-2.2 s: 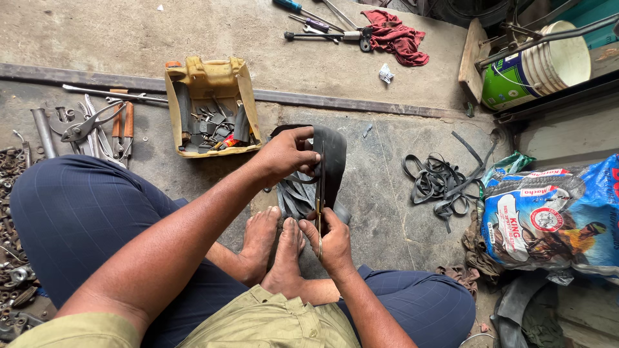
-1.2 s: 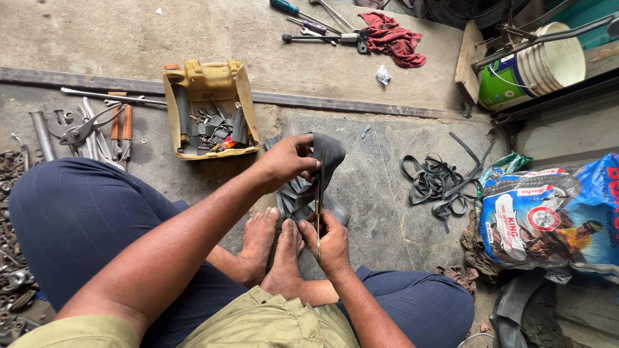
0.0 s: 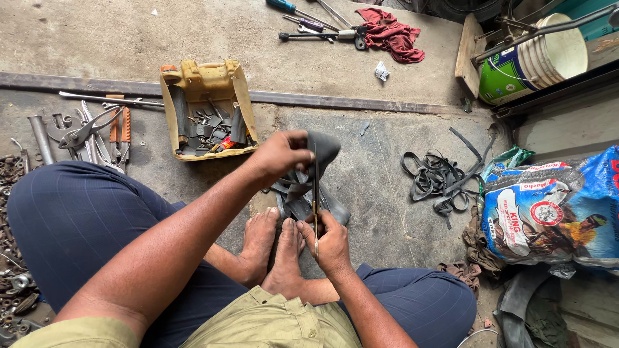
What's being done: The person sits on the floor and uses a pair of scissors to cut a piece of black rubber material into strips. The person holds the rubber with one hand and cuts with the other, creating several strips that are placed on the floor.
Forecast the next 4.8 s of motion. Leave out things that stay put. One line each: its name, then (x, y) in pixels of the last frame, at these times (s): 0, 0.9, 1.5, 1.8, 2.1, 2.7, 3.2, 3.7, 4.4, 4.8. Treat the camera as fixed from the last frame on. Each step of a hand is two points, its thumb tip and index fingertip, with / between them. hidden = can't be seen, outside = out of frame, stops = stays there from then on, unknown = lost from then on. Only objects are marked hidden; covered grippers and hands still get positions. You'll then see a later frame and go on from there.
left hand: (313, 157)/(320, 146) (313, 164)/(317, 153) (314, 165)/(319, 150) (311, 154)/(316, 145) (314, 166)/(320, 150) (313, 167)/(320, 154) (310, 170)/(316, 157) (311, 152)/(316, 149) stops

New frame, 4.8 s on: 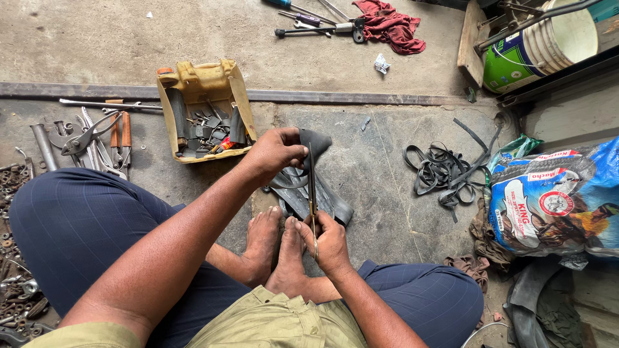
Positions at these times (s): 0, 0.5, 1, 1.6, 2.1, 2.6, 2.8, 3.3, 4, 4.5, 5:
left hand: (307, 151)/(312, 147) (309, 157)/(313, 147) (309, 162)/(315, 149) (310, 163)/(316, 152) (308, 162)/(312, 147) (308, 163)/(314, 153) (307, 161)/(312, 151) (305, 153)/(299, 153) (305, 151)/(304, 157) (311, 161)/(308, 164) (307, 154)/(303, 159)

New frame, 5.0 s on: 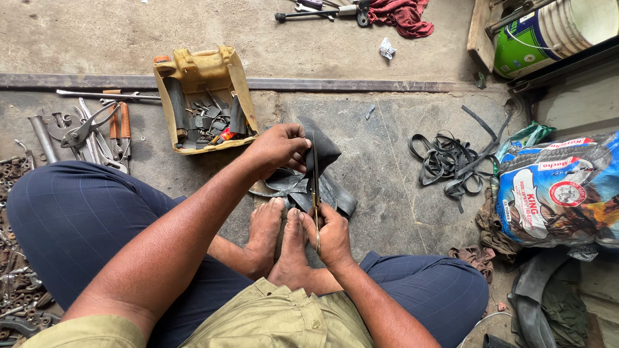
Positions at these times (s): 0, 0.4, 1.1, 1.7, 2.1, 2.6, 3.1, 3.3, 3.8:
brass-handled scissors: (315, 194) (317, 194) (316, 195) (316, 196) (315, 197) (316, 196) (350, 177) (345, 175) (423, 175)
thin black rubber strip: hidden hidden hidden hidden hidden hidden (311, 171) (321, 179) (366, 189)
left hand: (310, 142)/(306, 147) (315, 151)/(312, 155) (313, 146)/(312, 149) (313, 148)/(310, 152) (310, 146)/(309, 150) (313, 154)/(311, 157) (318, 161)/(315, 164) (333, 167)/(329, 172) (338, 203)/(340, 207)
right hand: (299, 214)/(309, 218) (300, 213)/(309, 215) (297, 213)/(308, 218) (296, 214)/(307, 215) (299, 214)/(309, 220) (301, 212)/(312, 216) (323, 194)/(336, 178) (323, 196)/(328, 187) (384, 180)/(387, 176)

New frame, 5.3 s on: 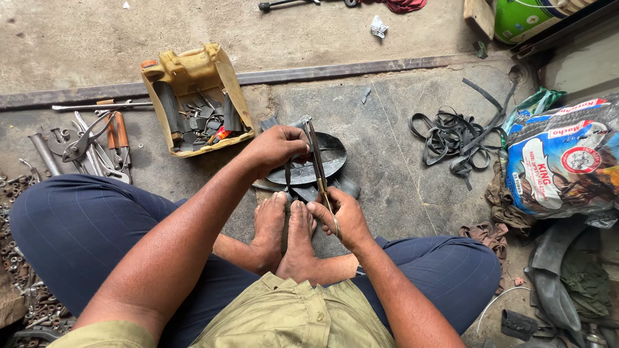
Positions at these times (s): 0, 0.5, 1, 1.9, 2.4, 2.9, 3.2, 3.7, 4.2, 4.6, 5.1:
brass-handled scissors: (321, 180) (320, 182) (381, 165) (383, 216) stops
wide black rubber tube piece: (308, 164) (308, 164) (308, 164) (311, 163) (334, 176) (342, 182) stops
thin black rubber strip: (288, 169) (289, 171) (288, 162) (278, 123) (369, 164) (397, 142) (345, 159) (458, 140) (602, 104) (500, 110) (500, 110)
left hand: (308, 147)/(310, 152) (309, 145)/(310, 151) (302, 129)/(303, 134) (241, 57)/(243, 58) (351, 196)/(352, 174) (318, 144)/(319, 147) (333, 142)/(339, 136) (315, 145)/(318, 133) (316, 158)/(316, 156) (317, 163)/(316, 161) (315, 159)/(312, 151)
right hand: (307, 204)/(317, 206) (308, 206)/(320, 209) (364, 184)/(383, 184) (314, 183)/(320, 179) (398, 139)/(393, 136) (505, 151)/(511, 140) (318, 178)/(321, 173) (530, 105)/(537, 106) (592, 94)/(614, 95) (351, 188)/(364, 179) (346, 208)/(339, 200)

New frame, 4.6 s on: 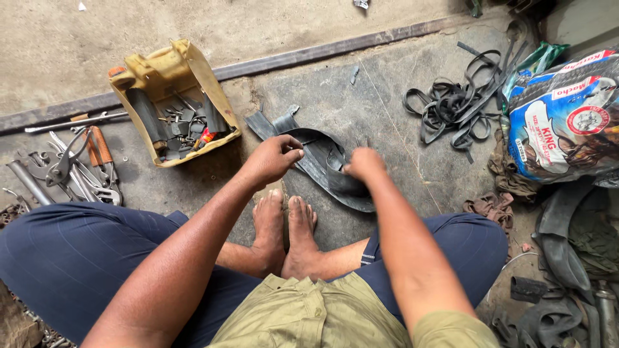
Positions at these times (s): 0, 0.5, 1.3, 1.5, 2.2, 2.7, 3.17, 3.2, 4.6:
wide black rubber tube piece: (324, 162) (324, 162) (324, 162) (324, 162) (325, 165) (314, 152) (329, 153) (330, 153) (318, 148)
left hand: (302, 154)/(301, 152) (301, 150)/(297, 142) (298, 150)/(295, 144) (302, 152)/(298, 145) (309, 163)/(305, 156) (328, 169)/(322, 145) (330, 186)/(335, 185) (331, 186)/(337, 185) (320, 163)/(325, 173)
right hand: (345, 173)/(357, 162) (340, 195)/(333, 188) outside (331, 122)/(338, 101) (364, 148)/(376, 143) (344, 137)/(336, 118) (379, 116)/(366, 92) (380, 115)/(368, 92) (331, 130)/(327, 125)

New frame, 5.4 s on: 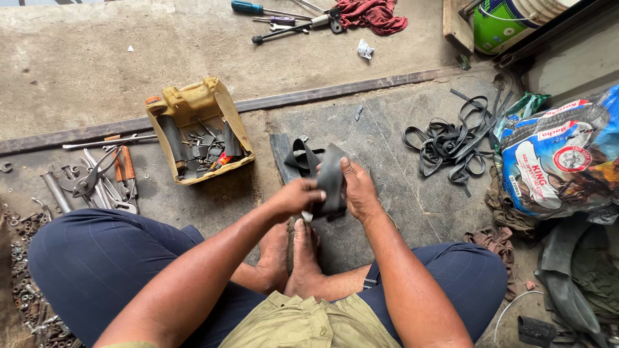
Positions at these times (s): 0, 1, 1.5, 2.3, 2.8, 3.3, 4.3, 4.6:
brass-handled scissors: (370, 217) (370, 217) (370, 217) (370, 217) (375, 214) (371, 200) stops
wide black rubber tube piece: (324, 179) (310, 173) (305, 178) (311, 175) (306, 173) (309, 171) (290, 153) (290, 153)
left hand: (327, 195)/(329, 197) (301, 156)/(316, 176) (302, 158)/(306, 155) (302, 166)/(307, 150) (302, 160)/(302, 152) (303, 161)/(308, 152) (314, 164)/(312, 162) (314, 164)/(305, 166)
right hand: (343, 162)/(330, 163) (317, 174)/(316, 169) (304, 198)/(303, 199) (311, 184)/(309, 179) (359, 179)/(366, 179) (369, 201)/(379, 195) (305, 188)/(303, 160) (295, 194)/(295, 166)

